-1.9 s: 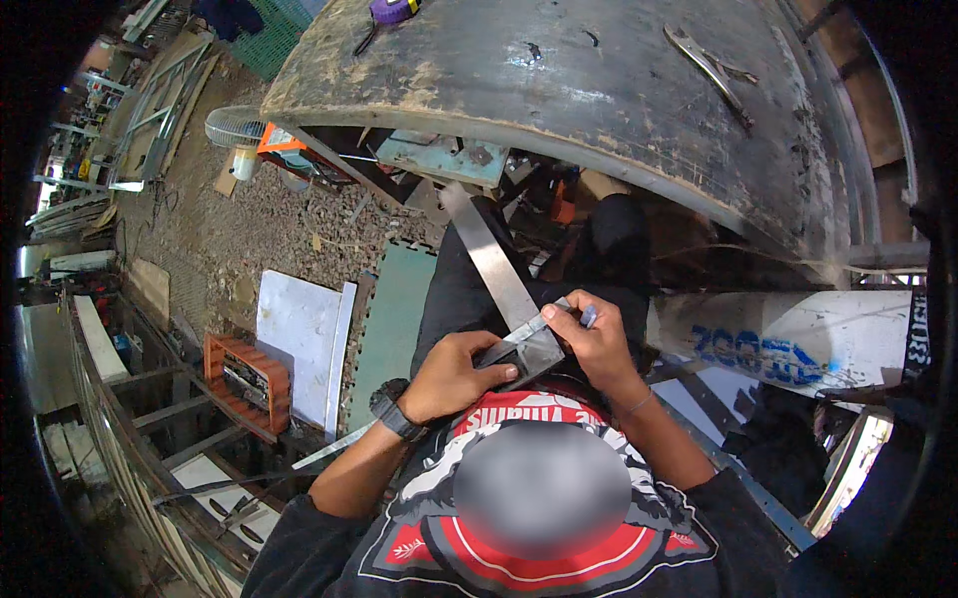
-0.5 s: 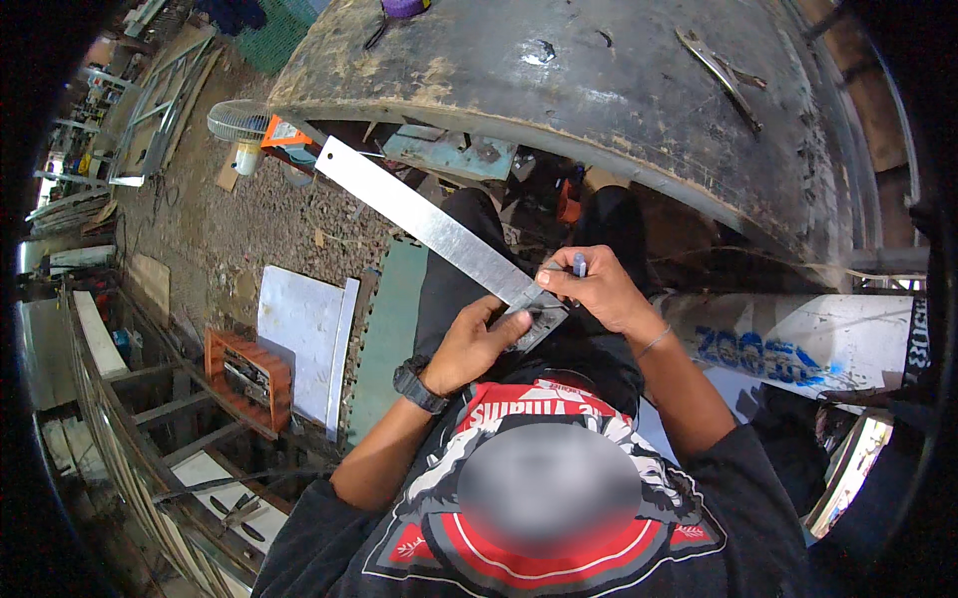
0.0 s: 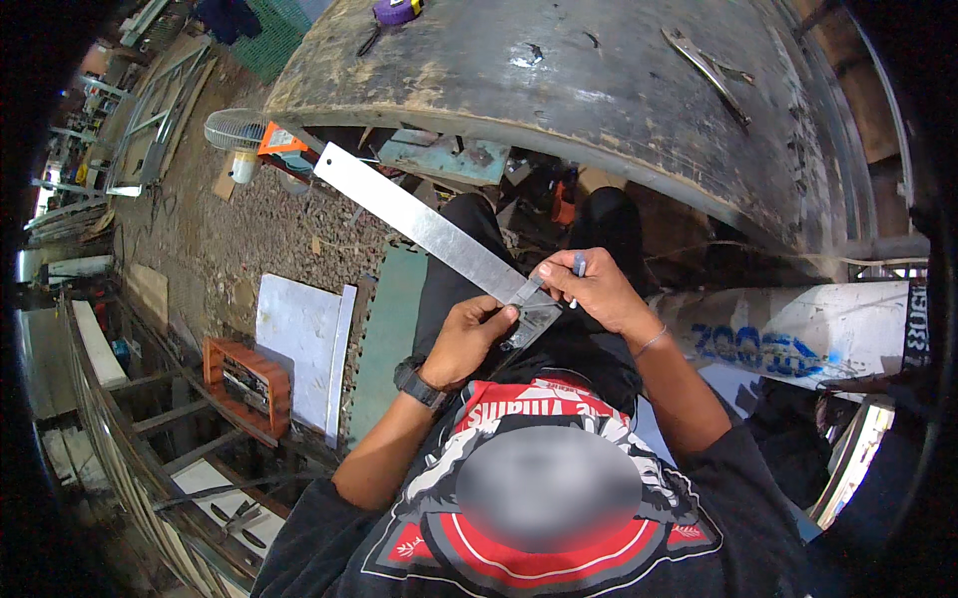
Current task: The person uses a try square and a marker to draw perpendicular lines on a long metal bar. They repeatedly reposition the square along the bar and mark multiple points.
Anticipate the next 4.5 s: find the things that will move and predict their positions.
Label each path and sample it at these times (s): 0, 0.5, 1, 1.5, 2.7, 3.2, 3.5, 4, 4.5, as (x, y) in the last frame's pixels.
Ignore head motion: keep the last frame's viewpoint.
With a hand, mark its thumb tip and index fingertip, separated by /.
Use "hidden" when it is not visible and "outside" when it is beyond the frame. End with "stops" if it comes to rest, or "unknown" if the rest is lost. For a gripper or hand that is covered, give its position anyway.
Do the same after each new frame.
white marker pen: (578, 275) (576, 276) (575, 277) (576, 274) (643, 93) (665, 97) (692, 118) (606, 257) (570, 280)
small blue marker cap: (579, 265) (581, 265) (580, 264) (580, 261) (639, 82) (652, 87) (685, 74) stops
right hand: (544, 269)/(539, 283) (542, 270)/(545, 290) (541, 272)/(541, 289) (540, 269)/(536, 282) (647, 96)/(650, 93) (672, 110)/(675, 90) (696, 126)/(694, 105) (597, 248)/(589, 241) (548, 288)/(535, 276)

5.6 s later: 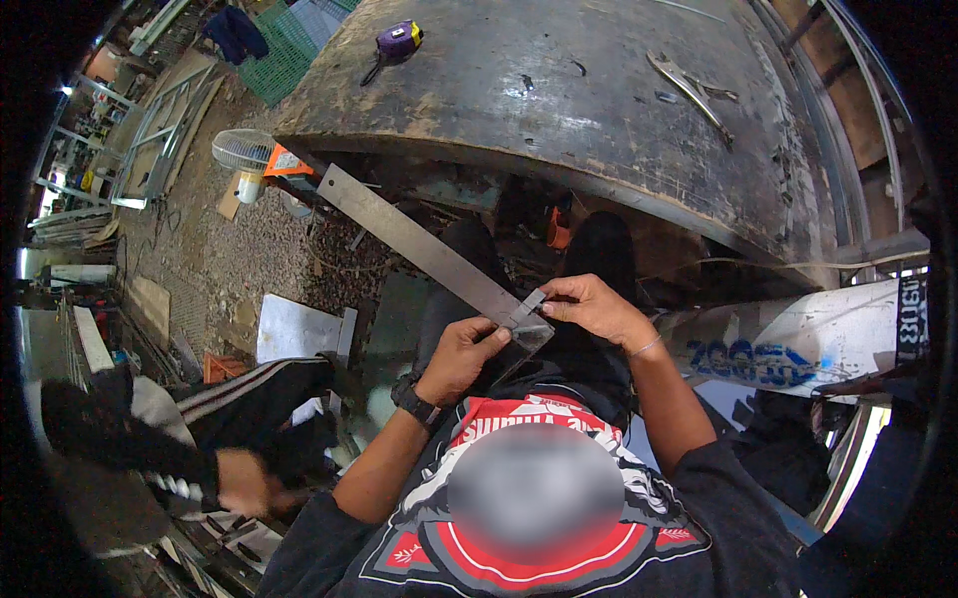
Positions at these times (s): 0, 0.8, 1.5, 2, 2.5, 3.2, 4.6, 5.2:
steel try square: (442, 263) (439, 262) (421, 267) (429, 262) stops
long flat metal bar: (519, 312) (519, 309) (517, 301) stops
white marker pen: (560, 300) (578, 304) (550, 314) (550, 311) (550, 310) (540, 298) (547, 298) (548, 300)
left hand: (508, 334)/(516, 332) (506, 334)/(515, 335) (509, 323)/(511, 317) (510, 315)/(512, 309) (509, 315)/(512, 309) (506, 310)/(508, 301) (505, 317)/(507, 308) (504, 317)/(508, 309)
right hand: (543, 312)/(532, 306) (563, 304)/(553, 292) (527, 336)/(522, 323) (527, 332)/(521, 321) (528, 331)/(522, 320) (517, 302)/(516, 307) (522, 302)/(522, 308) (526, 302)/(522, 307)

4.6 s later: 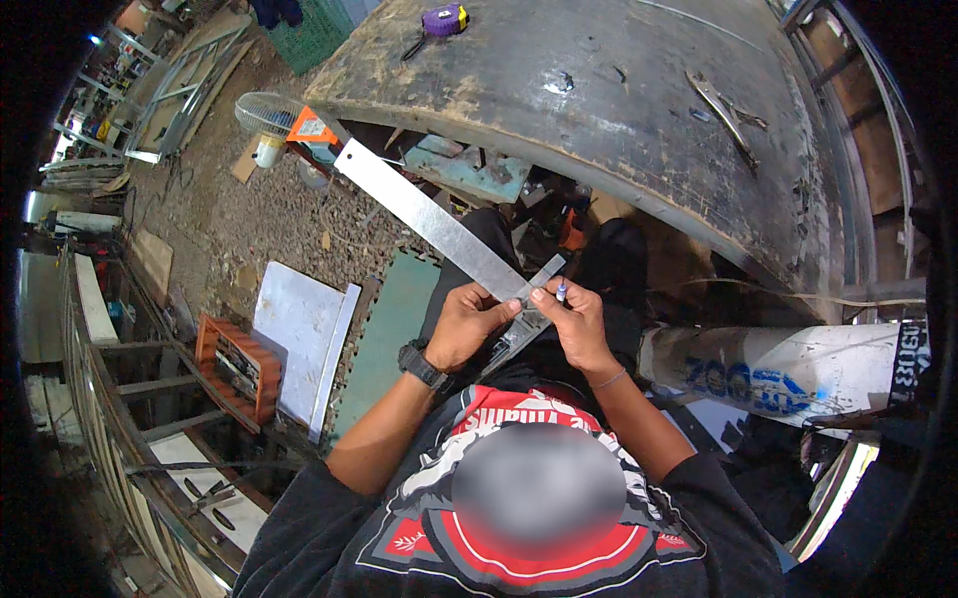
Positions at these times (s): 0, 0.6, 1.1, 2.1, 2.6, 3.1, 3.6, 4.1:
white marker pen: (561, 295) (562, 297) (564, 293) (561, 297) (559, 299) (600, 289) (590, 272) (600, 300)
right hand: (537, 296)/(536, 302) (541, 296)/(535, 300) (549, 296)/(542, 288) (551, 297)/(543, 296) (560, 303)/(549, 296) (587, 275)/(576, 265) (562, 268)/(572, 283) (595, 257)/(583, 248)

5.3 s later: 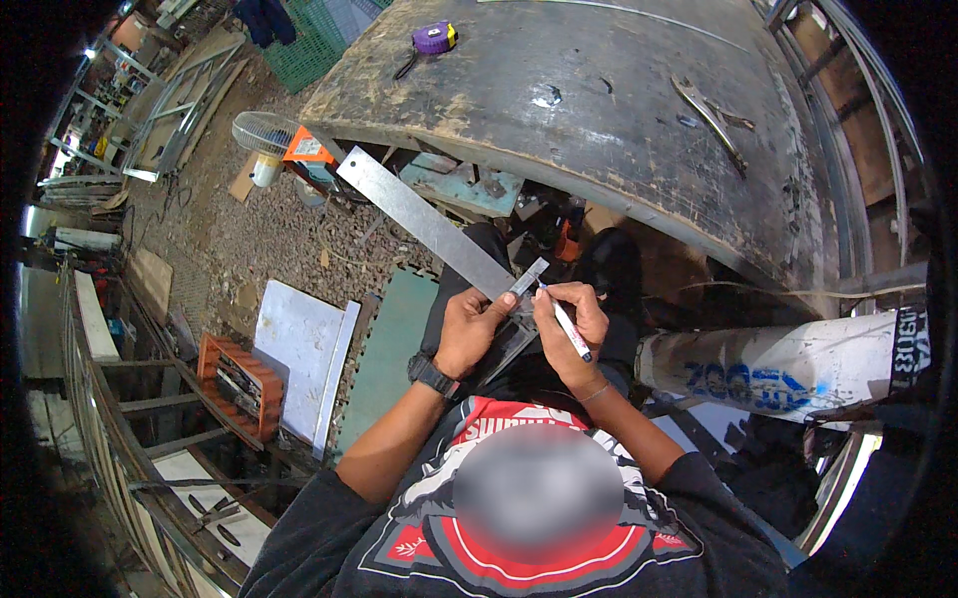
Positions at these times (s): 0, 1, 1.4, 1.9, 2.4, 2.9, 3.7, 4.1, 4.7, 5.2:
steel try square: (452, 245) (452, 245) (453, 245) (454, 245) (470, 244) (489, 255) (487, 257) (487, 257) (486, 255) (445, 242)
long flat metal bar: (521, 286) (521, 285) (522, 286) (523, 286) (527, 289) (531, 313) (528, 316) (528, 315) (529, 311) (509, 285)
white marker pen: (567, 326) (565, 325) (570, 324) (566, 332) (590, 306) (581, 299) (568, 302) (568, 301) (572, 299) (555, 315)
left hand: (511, 299)/(514, 299) (509, 299)/(514, 299) (511, 299)/(516, 298) (513, 296)/(517, 300) (518, 303)/(515, 313) (523, 321)/(517, 330) (524, 320)/(517, 332) (522, 319)/(521, 325) (519, 320)/(518, 322) (501, 297)/(505, 303)
right hand: (539, 294)/(554, 293) (538, 295)/(551, 291) (541, 294)/(555, 291) (533, 308)/(548, 304) (556, 288)/(564, 275) (542, 301)/(566, 304) (534, 305)/(562, 304) (534, 304)/(561, 301) (539, 300)/(555, 304) (529, 302)/(526, 296)

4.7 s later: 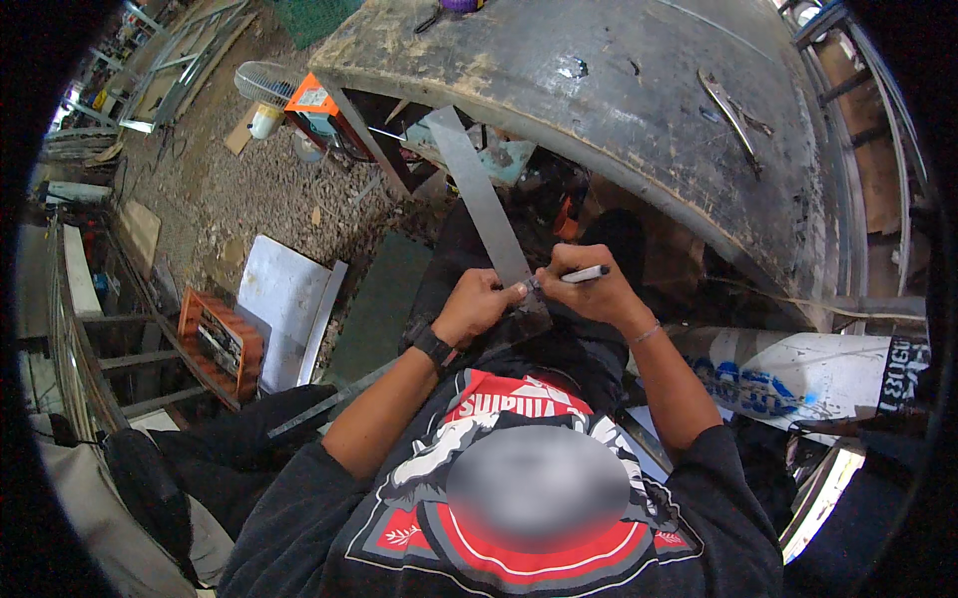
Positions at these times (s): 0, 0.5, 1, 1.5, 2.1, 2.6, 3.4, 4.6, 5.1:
steel try square: (489, 221) (450, 203) (450, 196) (483, 168) (465, 205) (471, 207) (411, 79) hidden outside
long flat metal bar: (528, 284) (512, 254) (493, 274) (510, 269) (520, 264) (522, 265) (529, 125) hidden outside
white marker pen: (578, 275) (558, 290) (579, 262) (601, 255) (581, 282) (584, 287) (628, 172) hidden hidden
left hand: (517, 292)/(515, 295) (502, 266)/(505, 273) (476, 268)/(494, 282) (488, 281)/(490, 292) (509, 282)/(500, 279) (514, 282)/(506, 285) (517, 148)/(504, 178) unknown
right hand: (544, 273)/(560, 278) (533, 273)/(530, 267) (537, 238)/(534, 246) (563, 230)/(561, 226) (543, 253)/(546, 249) (561, 244)/(549, 250) (559, 96)/(559, 98) unknown

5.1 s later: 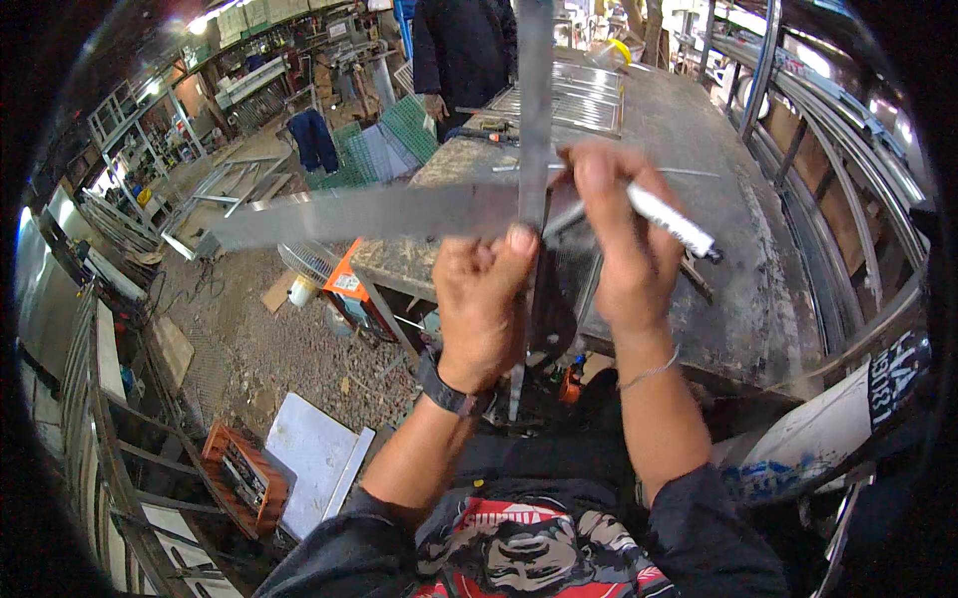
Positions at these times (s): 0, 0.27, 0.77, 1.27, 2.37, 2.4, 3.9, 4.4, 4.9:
steel try square: (424, 212) (422, 281) (434, 292) (433, 267) (463, 289) (463, 289) (465, 298) (475, 342) (422, 339)
long flat metal bar: (531, 209) (501, 276) (511, 285) (515, 261) (545, 297) (545, 297) (547, 311) (489, 379) (358, 397)
white marker pen: (665, 218) (603, 313) (586, 320) (592, 296) (597, 258) (597, 258) (589, 267) (563, 333) (496, 379)
left hand: (525, 232)/(516, 208) (499, 289)/(498, 285) (506, 301)/(506, 300) (514, 274)/(509, 268) (538, 314)/(536, 312) (539, 315)/(537, 312) (539, 327)/(537, 326) (475, 369)/(488, 367) (435, 395)/(454, 416)
right hand: (589, 170)/(578, 159) (566, 262)/(558, 255) (547, 276)/(544, 271) (560, 249)/(554, 244) (588, 255)/(572, 256) (587, 255)/(572, 255) (576, 268)/(563, 273) (547, 339)/(540, 331) (456, 411)/(457, 390)

